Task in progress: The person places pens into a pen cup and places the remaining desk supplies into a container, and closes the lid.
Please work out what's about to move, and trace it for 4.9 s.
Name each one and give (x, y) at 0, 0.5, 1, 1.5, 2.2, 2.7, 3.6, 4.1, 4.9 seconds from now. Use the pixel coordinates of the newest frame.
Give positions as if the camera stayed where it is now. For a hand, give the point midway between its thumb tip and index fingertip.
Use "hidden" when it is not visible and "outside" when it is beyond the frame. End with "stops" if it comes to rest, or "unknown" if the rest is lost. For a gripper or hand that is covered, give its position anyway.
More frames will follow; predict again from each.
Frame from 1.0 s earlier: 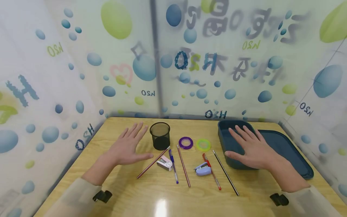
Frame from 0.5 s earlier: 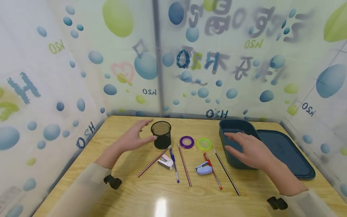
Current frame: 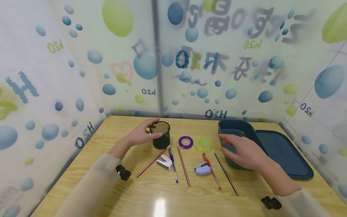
red striped pencil: (183, 165) (183, 165) (183, 165) (183, 165) (185, 170) (183, 176) stops
right hand: (217, 143) (207, 142) (184, 150) (179, 156) (180, 162) (180, 166) (182, 155) (184, 159) (187, 159)

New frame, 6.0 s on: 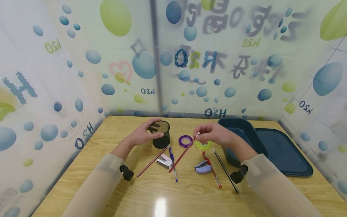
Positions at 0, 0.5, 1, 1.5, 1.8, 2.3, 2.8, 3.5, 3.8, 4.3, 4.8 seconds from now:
red striped pencil: (184, 153) (188, 122) (179, 116) (170, 123) (167, 125) (166, 129) stops
blue pen: (173, 164) (173, 164) (173, 164) (173, 164) (173, 164) (173, 164) (173, 164) (173, 164) (173, 164) (174, 165) (174, 171)
right hand: (192, 138) (199, 112) (189, 109) (177, 114) (174, 116) (170, 120) (172, 121) (177, 139) (173, 149) (169, 152) (175, 156)

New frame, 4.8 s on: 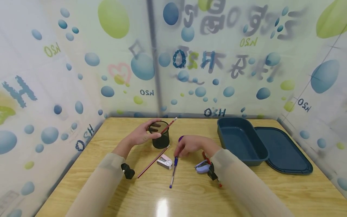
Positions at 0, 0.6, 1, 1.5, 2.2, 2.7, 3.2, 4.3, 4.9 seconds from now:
blue pen: (174, 171) (177, 174) (181, 176) (177, 176) (176, 174) (179, 168) (186, 157) (176, 122) (168, 128)
right hand: (175, 156) (178, 159) (179, 161) (180, 163) (181, 160) (180, 153) (186, 138) (184, 115) (174, 122)

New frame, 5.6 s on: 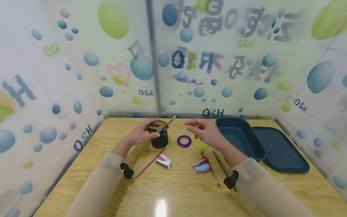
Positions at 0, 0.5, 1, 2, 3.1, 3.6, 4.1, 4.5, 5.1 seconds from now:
red pen: (210, 168) (210, 168) (210, 168) (213, 169) (216, 167) (216, 167) (217, 168) (213, 158) (196, 136)
right hand: (183, 126) (203, 145) (210, 168) (213, 177) (216, 179) (211, 169) (215, 171) (210, 163) (192, 140)

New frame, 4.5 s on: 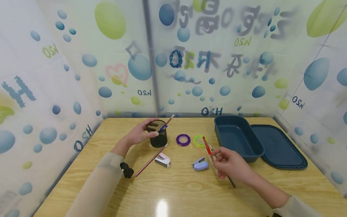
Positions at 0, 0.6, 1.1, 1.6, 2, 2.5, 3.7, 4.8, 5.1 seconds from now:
red pen: (211, 156) (194, 134) (176, 114) (170, 120) (166, 122) (164, 128) stops
right hand: (208, 160) (190, 138) (173, 116) (167, 118) (167, 116) (173, 117) (165, 145) (165, 149) (167, 144)

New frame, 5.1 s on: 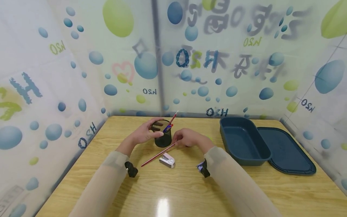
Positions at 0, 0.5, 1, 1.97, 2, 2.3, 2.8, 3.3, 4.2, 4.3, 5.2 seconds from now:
red striped pencil: (159, 154) (167, 148) (176, 142) (188, 115) (188, 115) (183, 111) (173, 120) (170, 123) stops
right hand: (172, 144) (177, 140) (183, 135) (198, 105) (198, 105) (191, 102) (178, 109) (177, 112) (207, 135) (213, 143) (231, 180)

